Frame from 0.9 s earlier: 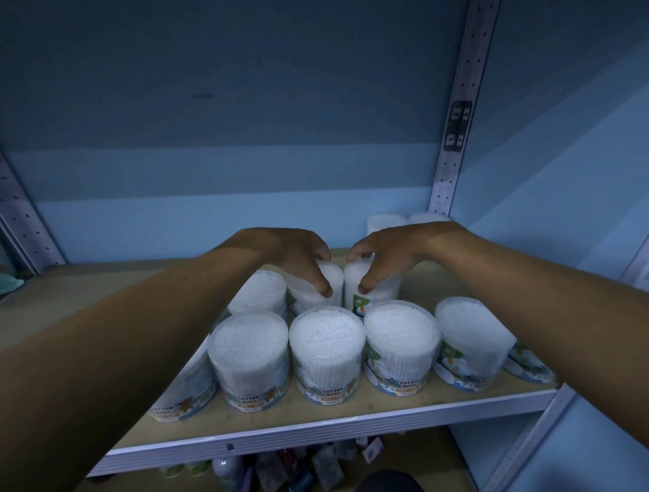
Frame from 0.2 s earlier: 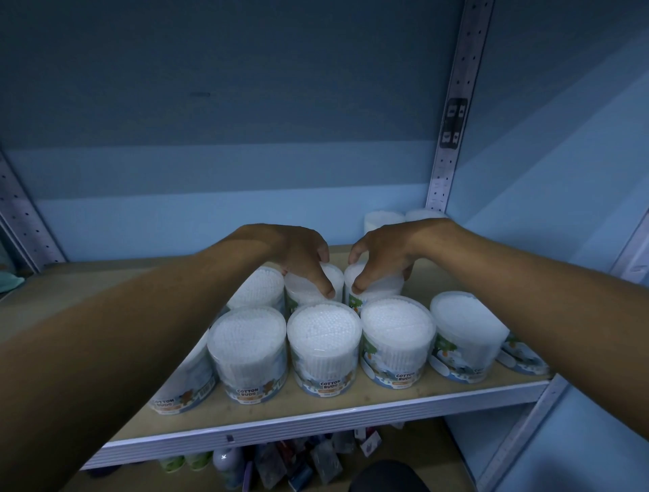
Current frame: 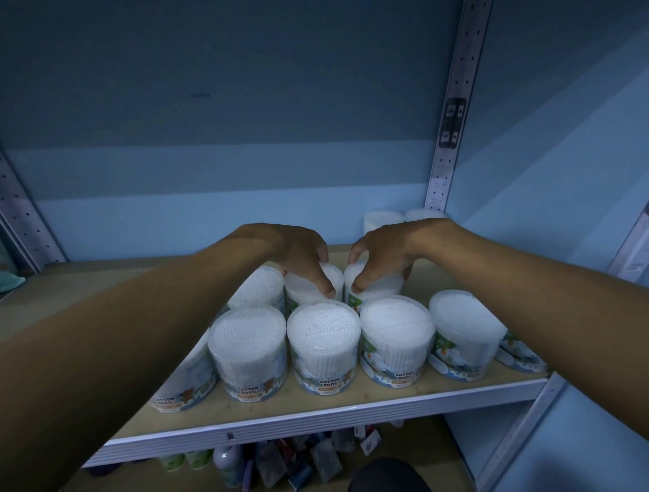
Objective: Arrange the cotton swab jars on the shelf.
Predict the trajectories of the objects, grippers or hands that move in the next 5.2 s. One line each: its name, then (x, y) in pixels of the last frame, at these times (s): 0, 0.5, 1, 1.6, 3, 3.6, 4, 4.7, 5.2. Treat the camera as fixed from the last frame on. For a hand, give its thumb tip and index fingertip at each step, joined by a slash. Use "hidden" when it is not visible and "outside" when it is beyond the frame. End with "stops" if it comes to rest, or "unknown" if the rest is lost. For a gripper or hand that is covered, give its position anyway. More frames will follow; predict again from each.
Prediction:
round cotton swab jar: (383, 223) (383, 223) (383, 223) (383, 223) (388, 240) (411, 265) (422, 274) (423, 280) (421, 280)
round cotton swab jar: (425, 216) (425, 216) (425, 216) (425, 216) (429, 239) (473, 266) (493, 274) stops
left hand: (337, 296)/(327, 264) (331, 306)/(327, 261) (329, 309)/(327, 262) (358, 249)/(351, 227) (403, 234)/(391, 216) (432, 262)/(409, 231) (452, 276)/(425, 240) (463, 284)/(431, 252) (453, 275)/(429, 252)
right hand: (352, 291)/(350, 266) (371, 310)/(348, 262) (369, 309)/(344, 263) (406, 250)/(398, 231) (418, 241)/(412, 210) (460, 273)/(439, 241) (475, 283)/(451, 247) (478, 292)/(453, 254) (477, 286)/(455, 253)

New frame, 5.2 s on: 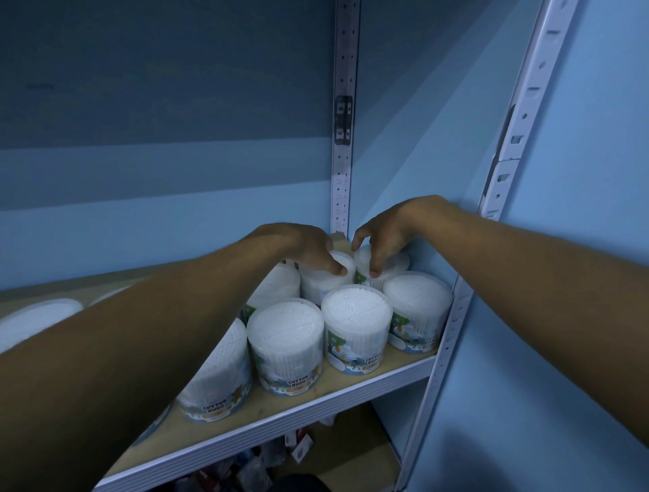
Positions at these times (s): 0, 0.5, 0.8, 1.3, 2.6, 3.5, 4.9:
left hand: (348, 270)/(329, 248) (351, 262)/(341, 240) (362, 296)/(351, 275) (385, 331)/(365, 287) (214, 375)/(224, 311) (3, 405)/(29, 345) outside
right hand: (371, 277)/(354, 247) (375, 267)/(353, 240) (405, 301)/(379, 264) (430, 328)/(381, 280) (284, 362)/(248, 295) (133, 395)/(101, 313) (61, 404)/(26, 358)

